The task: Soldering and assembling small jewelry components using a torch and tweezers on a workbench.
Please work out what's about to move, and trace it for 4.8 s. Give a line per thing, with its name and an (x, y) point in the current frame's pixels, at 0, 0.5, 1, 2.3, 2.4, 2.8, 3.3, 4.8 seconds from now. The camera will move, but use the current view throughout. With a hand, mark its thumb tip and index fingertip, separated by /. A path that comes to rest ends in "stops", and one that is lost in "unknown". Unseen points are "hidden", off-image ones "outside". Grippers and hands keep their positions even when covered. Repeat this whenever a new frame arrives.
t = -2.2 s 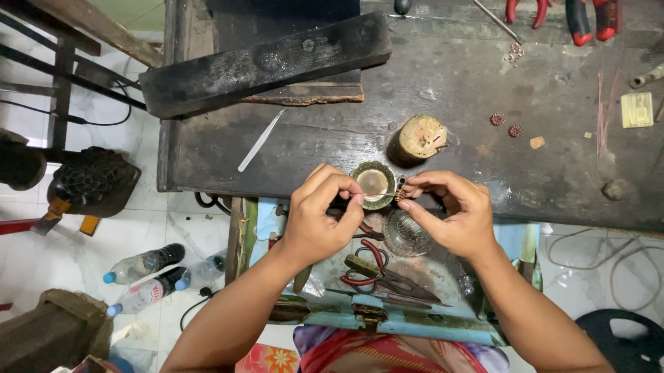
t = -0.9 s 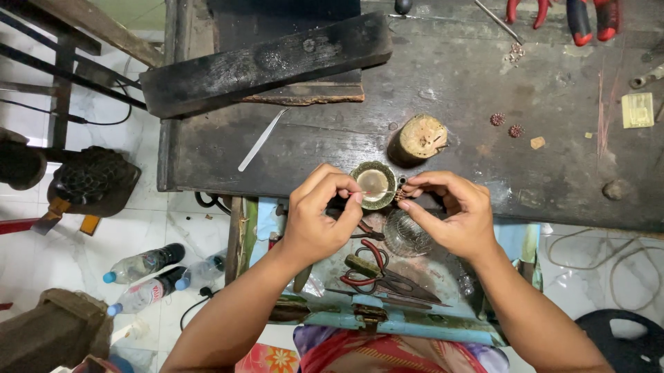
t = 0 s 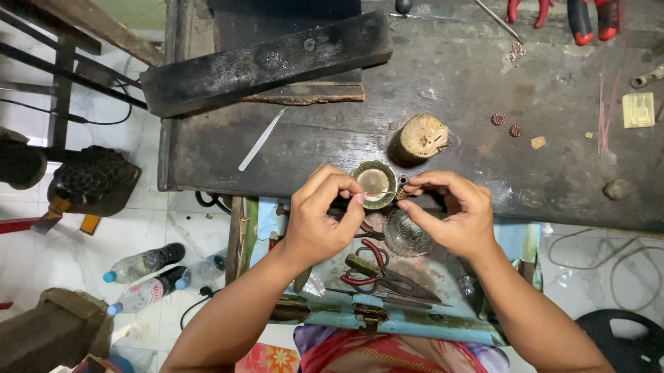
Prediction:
left hand: (359, 192)/(359, 194) (354, 191)/(356, 193) (353, 187)/(353, 188) (353, 189)/(353, 193) (355, 190)/(355, 193) (359, 194)/(359, 195) (353, 188)/(353, 190) (335, 180)/(330, 175)
right hand: (400, 199)/(412, 183) (401, 199)/(413, 186) (404, 198)/(413, 184) (403, 197)/(413, 183) (403, 197)/(412, 183) (404, 197)/(413, 184) (403, 198)/(412, 186) (321, 53)/(287, 11)

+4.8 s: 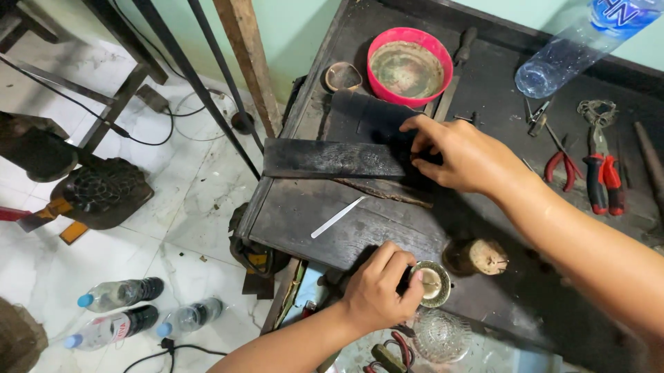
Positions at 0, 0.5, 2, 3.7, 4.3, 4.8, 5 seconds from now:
thin reddish applicator stick: (427, 283) (428, 284) (411, 278) stops
left hand: (416, 273)/(411, 267) (418, 273)/(414, 266) (413, 265)/(410, 262) (245, 260)/(247, 242) (250, 245)/(242, 241) (249, 241)/(242, 238) (250, 233)/(237, 243)

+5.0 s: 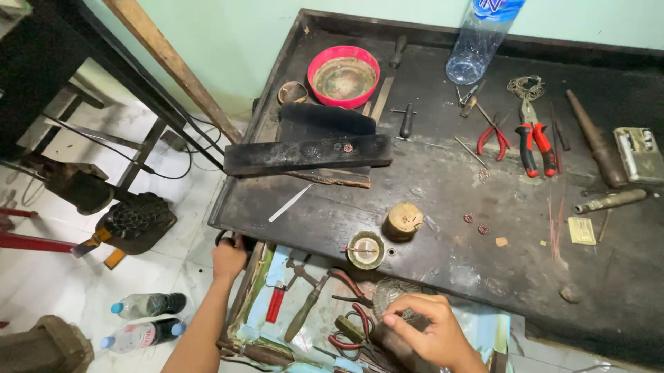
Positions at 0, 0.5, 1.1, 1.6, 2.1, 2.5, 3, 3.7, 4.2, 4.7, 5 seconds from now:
clear plastic bottle of greenish liquid: (201, 321) (201, 321) (201, 321) (212, 322) (186, 297) (206, 265) (211, 284) (202, 325) (203, 295) (191, 291) (192, 289)
light blue bottle cap: hidden hidden hidden hidden (152, 292) (198, 242) (230, 236) (227, 270) (316, 330) (395, 316) (394, 316)
left hand: (242, 234)/(233, 246) (218, 241)/(223, 240) (167, 231)/(159, 221) (196, 323)/(184, 318) (169, 298)/(162, 282) (206, 312)/(152, 243) (231, 296)/(207, 254) (208, 339)/(225, 296) (221, 305)/(205, 281) (214, 297)/(196, 279) (212, 295)/(194, 277)
right hand: (385, 315)/(390, 321) (386, 315)/(390, 320) (380, 323)/(381, 322) (353, 329)/(355, 330) (243, 353)/(235, 287) (189, 295)/(207, 229) (216, 248)/(235, 236) (247, 265)/(215, 271) (317, 339)/(307, 323) (400, 326)/(392, 311) (399, 325)/(392, 313)

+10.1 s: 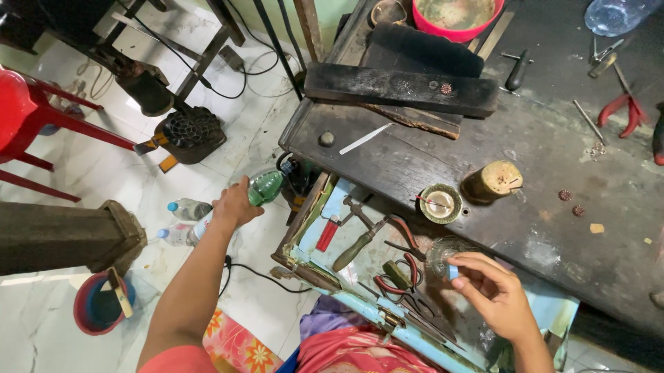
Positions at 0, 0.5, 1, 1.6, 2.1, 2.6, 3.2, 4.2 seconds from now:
clear plastic bottle of greenish liquid: (243, 202) (253, 209) (261, 237) (247, 205) (254, 247) (266, 253) hidden hidden
light blue bottle cap: (453, 273) (379, 236) (325, 206) (265, 175) (234, 242) (254, 256) (260, 259) hidden
left hand: (262, 211)/(247, 191) (271, 227)/(261, 193) (264, 265)/(280, 224) (265, 224)/(241, 193) (272, 230)/(252, 239) (287, 278)/(281, 265) (333, 141)/(340, 127) (295, 160)/(295, 158)
right hand: (455, 281)/(447, 265) (379, 247)/(374, 228) (329, 209)/(319, 201) (306, 190)/(331, 224) (420, 297)/(433, 307) (463, 281)/(469, 289) (455, 283)/(460, 290) (440, 294)/(446, 300)

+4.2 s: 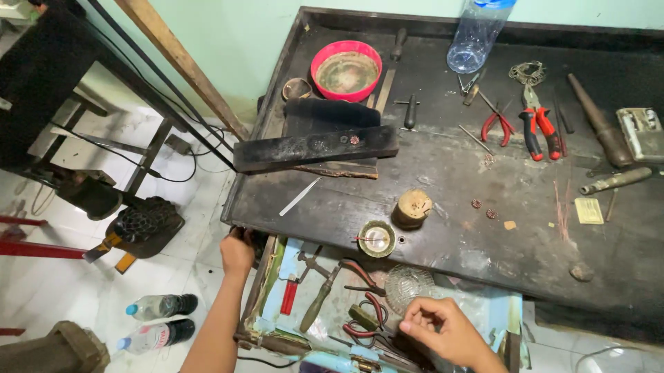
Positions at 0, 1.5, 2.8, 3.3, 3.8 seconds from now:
right hand: (400, 325)/(407, 329) (357, 364)/(340, 354) (542, 271)/(515, 232) unknown

